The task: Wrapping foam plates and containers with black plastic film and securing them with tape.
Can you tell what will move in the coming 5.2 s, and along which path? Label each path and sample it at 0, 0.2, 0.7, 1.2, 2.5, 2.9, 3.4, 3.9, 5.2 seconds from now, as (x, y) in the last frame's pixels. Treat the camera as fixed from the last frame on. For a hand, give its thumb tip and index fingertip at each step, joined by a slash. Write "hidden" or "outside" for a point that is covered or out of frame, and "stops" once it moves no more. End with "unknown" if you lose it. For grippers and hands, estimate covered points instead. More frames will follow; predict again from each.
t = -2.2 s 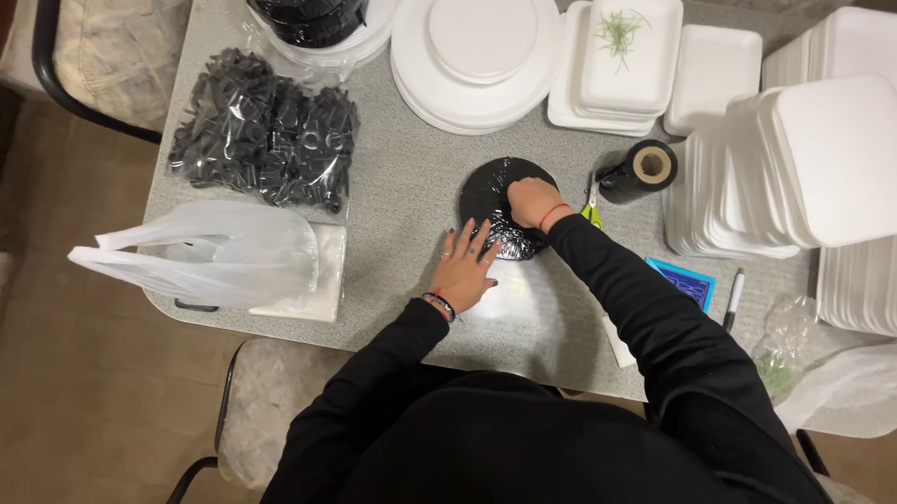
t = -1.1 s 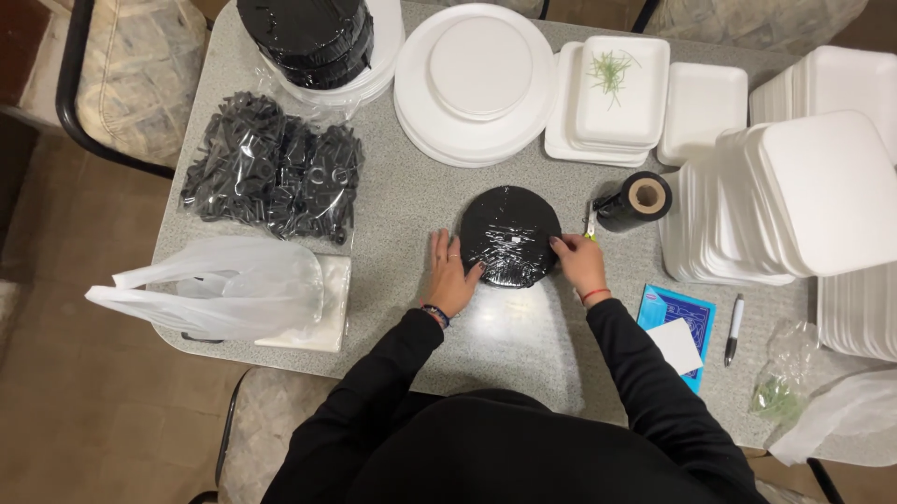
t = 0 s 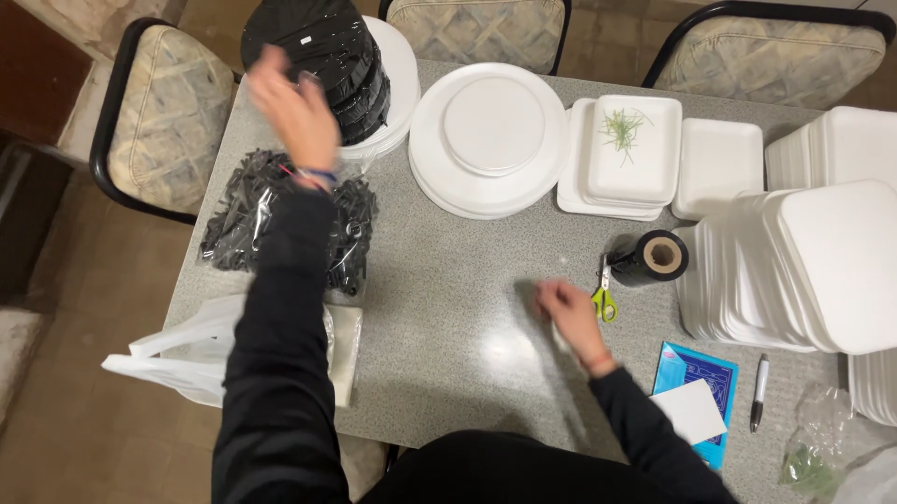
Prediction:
stack of small round foam plates: (493, 125) (493, 125) (506, 130) (508, 139) (528, 368) (518, 366) (520, 367) (526, 362) (531, 362)
left hand: (307, 79)/(276, 52) (433, 145)/(417, 113) (473, 140)/(441, 121) (473, 136)/(453, 110) (532, 388)/(537, 334) (533, 388)/(531, 334) (533, 388)/(530, 331) (532, 381)/(525, 326) (532, 381)/(522, 324)
right hand: (543, 291)/(537, 291) (546, 175)/(553, 168) (542, 140)/(554, 137) (545, 158)/(570, 142) (540, 395)/(542, 365) (534, 398)/(536, 363) (538, 396)/(542, 362) (534, 401)/(543, 370) (553, 393)/(557, 356)

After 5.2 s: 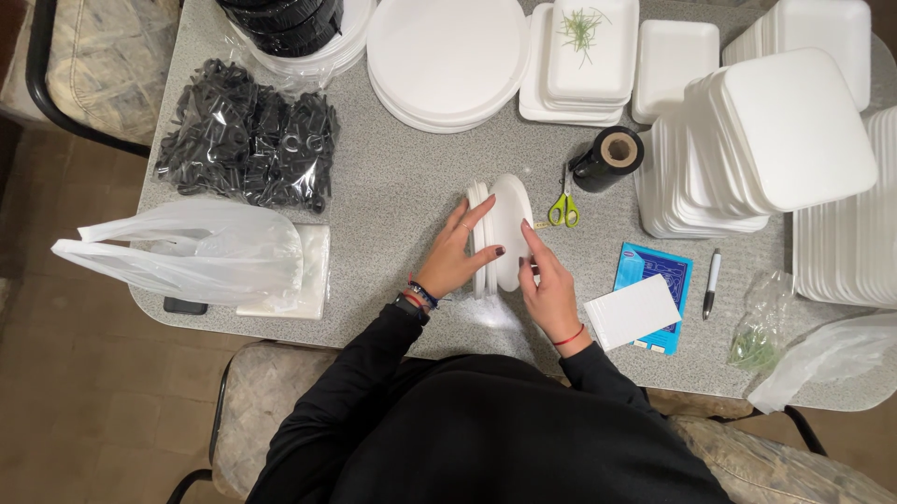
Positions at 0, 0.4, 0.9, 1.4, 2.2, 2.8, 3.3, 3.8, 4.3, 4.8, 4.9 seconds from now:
left hand: (501, 253)/(490, 199) (500, 252)/(491, 199) (500, 251)/(489, 198) (498, 251)/(488, 199) (496, 250)/(486, 198) (486, 248)/(482, 189) (494, 250)/(482, 189) (496, 257)/(481, 194) stops
right hand: (522, 262)/(524, 226) (496, 274)/(513, 234) (501, 272)/(514, 235) (524, 259)/(529, 222) (503, 269)/(509, 234) (506, 266)/(510, 227) (492, 272)/(505, 236) (504, 239)/(506, 228) (511, 238)/(512, 210) (491, 244)/(504, 214) (491, 245)/(503, 214)

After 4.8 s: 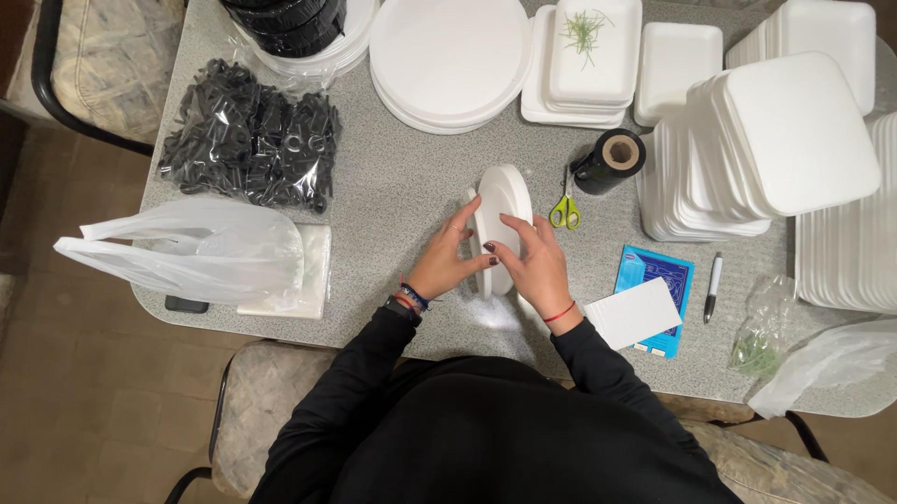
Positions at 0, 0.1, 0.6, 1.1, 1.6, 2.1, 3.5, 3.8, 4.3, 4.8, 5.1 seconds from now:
stack of small round foam plates: (502, 227) (501, 227) (501, 227) (501, 228) (487, 223) (495, 264) (492, 255) (486, 278) (501, 285) stops
green-handled scissors: (565, 204) (565, 204) (565, 204) (565, 204) (565, 204) (565, 204) (565, 204) (555, 208) (561, 203) (564, 210) (610, 264)
left hand: (496, 261)/(476, 196) (496, 262)/(477, 197) (494, 259)/(474, 194) (494, 262)/(474, 196) (486, 236)/(460, 188) (455, 234)/(432, 182) (460, 272)/(447, 234) (462, 274)/(453, 262) (507, 229)/(496, 204) (553, 162)/(555, 162) (554, 167)/(556, 166)
right hand: (492, 246)/(505, 217) (491, 247)/(504, 216) (512, 237)/(505, 214) (504, 240)/(506, 212) (482, 275)/(484, 224) (551, 260)/(545, 212) (519, 272)/(538, 225) (548, 227)/(567, 226) (550, 224)/(567, 224) (547, 233)/(573, 229) (601, 284)/(617, 295)

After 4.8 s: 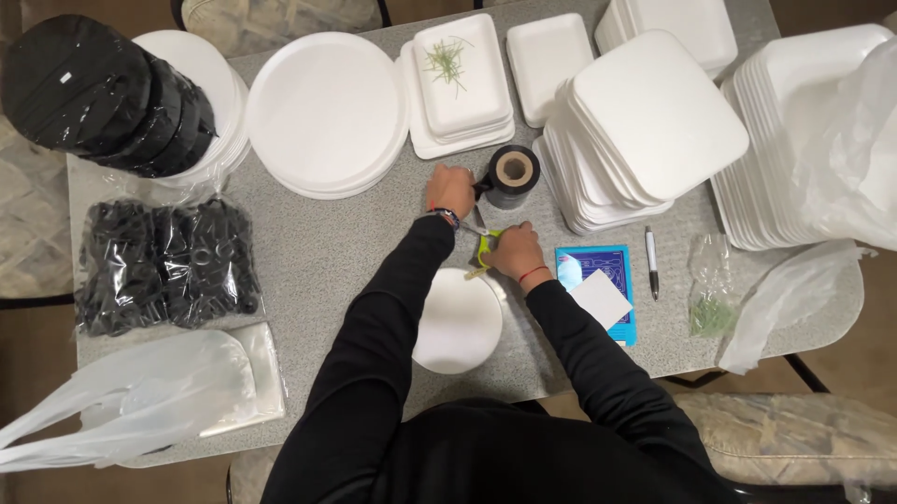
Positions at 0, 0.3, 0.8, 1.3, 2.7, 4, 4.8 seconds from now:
stack of small round foam plates: (455, 321) (455, 321) (455, 321) (451, 325) (372, 310) stops
green-handled scissors: (484, 239) (545, 280) (581, 316) (585, 332) stops
roll of black plastic film: (510, 176) (510, 176) (510, 176) (516, 177) (476, 332) stops
left hand: (466, 187)/(469, 185) (468, 192)/(469, 191) (438, 207)/(449, 199) (495, 379)/(499, 359) (470, 315)/(474, 302) (481, 316)/(484, 311) (480, 306)/(483, 302)
right hand: (482, 258)/(507, 245) (548, 294)/(567, 300) (588, 327)/(605, 323) (499, 217)/(495, 154) (488, 355)/(485, 308) (490, 354)/(488, 307) (513, 311)/(506, 304)

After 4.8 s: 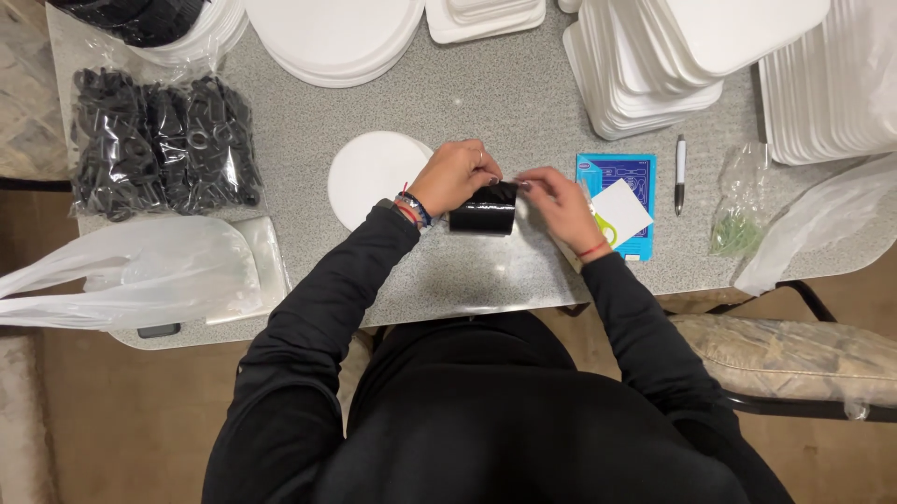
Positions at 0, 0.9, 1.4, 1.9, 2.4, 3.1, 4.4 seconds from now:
stack of small round foam plates: (378, 181) (378, 181) (378, 181) (378, 181) (378, 181) (378, 181) (443, 110)
green-handled scissors: (600, 224) (596, 221) (562, 196) (613, 213) (611, 216) stops
left hand: (493, 178)/(497, 175) (496, 175)/(501, 174) (498, 174)/(500, 171) (501, 176)/(502, 175) (502, 181)/(503, 179) (495, 188)/(495, 186) (439, 180)/(429, 121)
right hand: (527, 186)/(520, 180) (612, 237)/(623, 230) (582, 214)/(597, 191) (617, 228)/(629, 225) (569, 219)/(588, 191) (481, 207)/(491, 170) (492, 221)/(490, 212)

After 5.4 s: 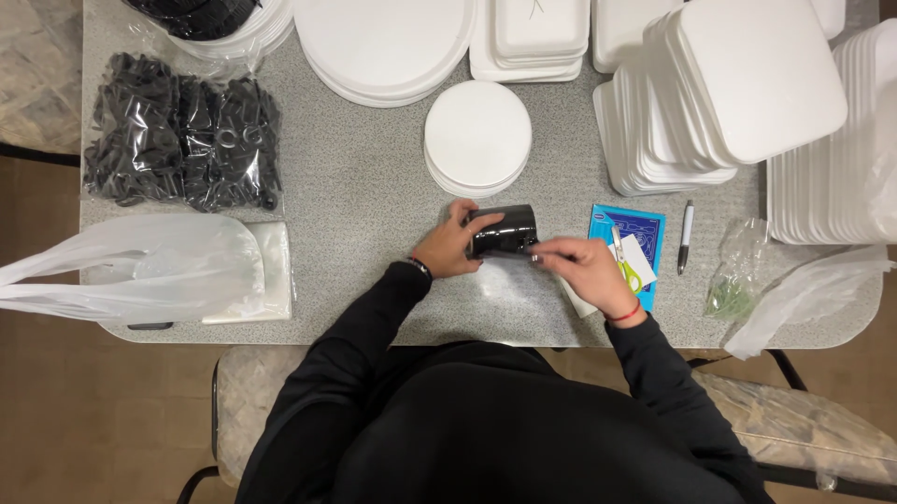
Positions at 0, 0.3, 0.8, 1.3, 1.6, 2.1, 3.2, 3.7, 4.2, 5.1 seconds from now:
roll of black plastic film: (502, 231) (463, 240) (422, 236) (436, 237) (433, 242) (440, 208) (453, 200) (487, 195) (465, 187) (396, 230)
left hand: (477, 267)/(498, 215) (452, 282)/(456, 231) (428, 282)/(420, 231) (453, 238)/(414, 196) (454, 251)/(415, 209) (464, 255)/(423, 163) (490, 251)/(429, 146) (524, 254)/(473, 127) (508, 236)/(438, 128) (365, 210)/(391, 206)
right hand: (541, 260)/(532, 251) (542, 304)/(527, 295) (528, 280)/(512, 267) (533, 253)/(535, 254) (528, 252)/(515, 249) (552, 236)/(532, 216) (575, 200)/(560, 189) (593, 191)/(526, 190) (585, 173)/(557, 189) (599, 175)/(591, 202)

